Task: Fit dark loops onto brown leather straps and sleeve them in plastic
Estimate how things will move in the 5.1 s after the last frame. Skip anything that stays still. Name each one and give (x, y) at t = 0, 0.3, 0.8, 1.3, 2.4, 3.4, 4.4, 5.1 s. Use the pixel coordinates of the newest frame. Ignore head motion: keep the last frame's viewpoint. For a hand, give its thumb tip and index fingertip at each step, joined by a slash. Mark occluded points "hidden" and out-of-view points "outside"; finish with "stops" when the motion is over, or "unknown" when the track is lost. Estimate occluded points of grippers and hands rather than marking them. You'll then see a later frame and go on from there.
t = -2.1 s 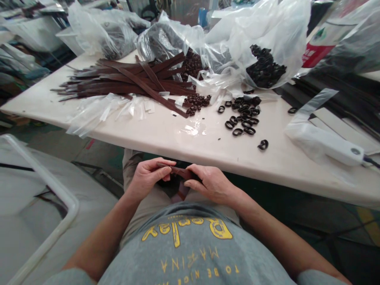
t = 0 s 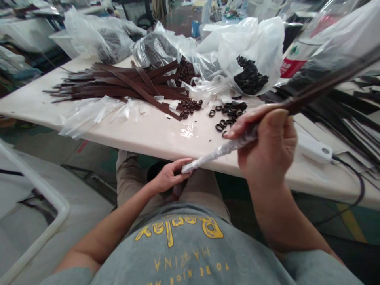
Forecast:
brown leather strap with plastic sleeve: (252, 132) (210, 193) (188, 191) (185, 177) (185, 169) hidden (201, 147) (190, 159)
small dark brown loop: hidden hidden hidden hidden hidden (187, 115) (182, 140) (180, 154)
left hand: (190, 177)/(193, 166) (152, 178)/(156, 178) (180, 194)/(182, 197) (174, 172)/(171, 180) (183, 169)/(185, 169) (186, 118)/(188, 117) (182, 139)/(182, 140) (179, 156)/(182, 150)
right hand: (274, 107)/(248, 122) (241, 174)/(233, 187) (190, 196)/(189, 190) (192, 184)/(191, 182) (190, 169)/(189, 174) unknown

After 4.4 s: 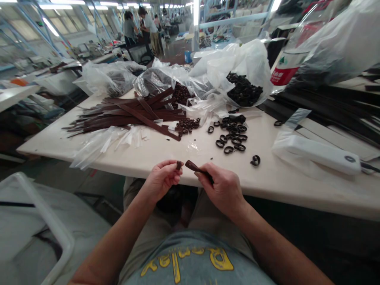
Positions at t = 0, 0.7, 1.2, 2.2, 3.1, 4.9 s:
brown leather strap with plastic sleeve: (199, 170) (189, 185) (185, 189) (175, 199) (160, 202) hidden
small dark brown loop: (179, 165) (178, 181) (177, 187) (165, 195) hidden hidden
left hand: (178, 165)/(179, 164) (176, 183)/(181, 175) (177, 190)/(180, 184) (163, 196)/(166, 189) (175, 213)/(177, 204) unknown
right hand: (197, 173)/(199, 177) (189, 189)/(192, 193) (184, 195)/(183, 194) (181, 208)/(185, 205) (176, 214)/(177, 216) (196, 204)/(194, 201)

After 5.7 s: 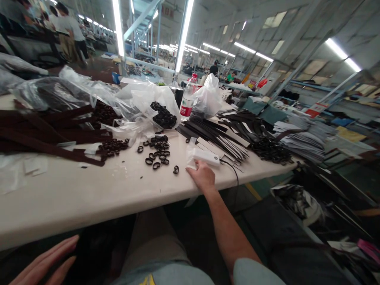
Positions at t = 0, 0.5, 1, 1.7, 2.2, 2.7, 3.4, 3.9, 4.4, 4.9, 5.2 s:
clear plastic sleeve: (191, 161) (160, 179) (100, 202) (10, 237) outside hidden (61, 185) outside (27, 261) outside outside
brown leather strap: (50, 148) (50, 148) (50, 148) (50, 148) (21, 145) (27, 141) (47, 177) (109, 200) outside (60, 270) (59, 274)
right hand: (189, 167)/(195, 164) (151, 170)/(159, 173) (70, 180)/(86, 181) (15, 213)/(29, 209) (80, 164)/(82, 164) (78, 157)/(86, 156) (68, 193)/(77, 192) (179, 195)/(182, 197) outside (90, 268)/(104, 273) (84, 272)/(97, 279)

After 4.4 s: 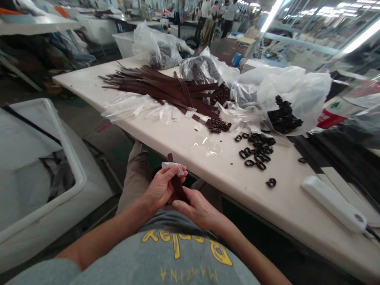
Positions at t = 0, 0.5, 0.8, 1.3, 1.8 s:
clear plastic sleeve: (173, 167) (151, 158) (150, 160) (150, 160) (154, 161)
brown leather strap: (179, 188) (175, 183) (173, 184) (168, 180) (170, 180)
left hand: (179, 166)/(179, 167) (150, 158)/(152, 156) (152, 156)/(150, 160) (152, 159)/(152, 159) (158, 160)/(159, 160)
right hand: (175, 201)/(173, 203) (186, 197)/(190, 207) (182, 195)/(184, 205) (179, 193)/(182, 202) (179, 191)/(180, 198)

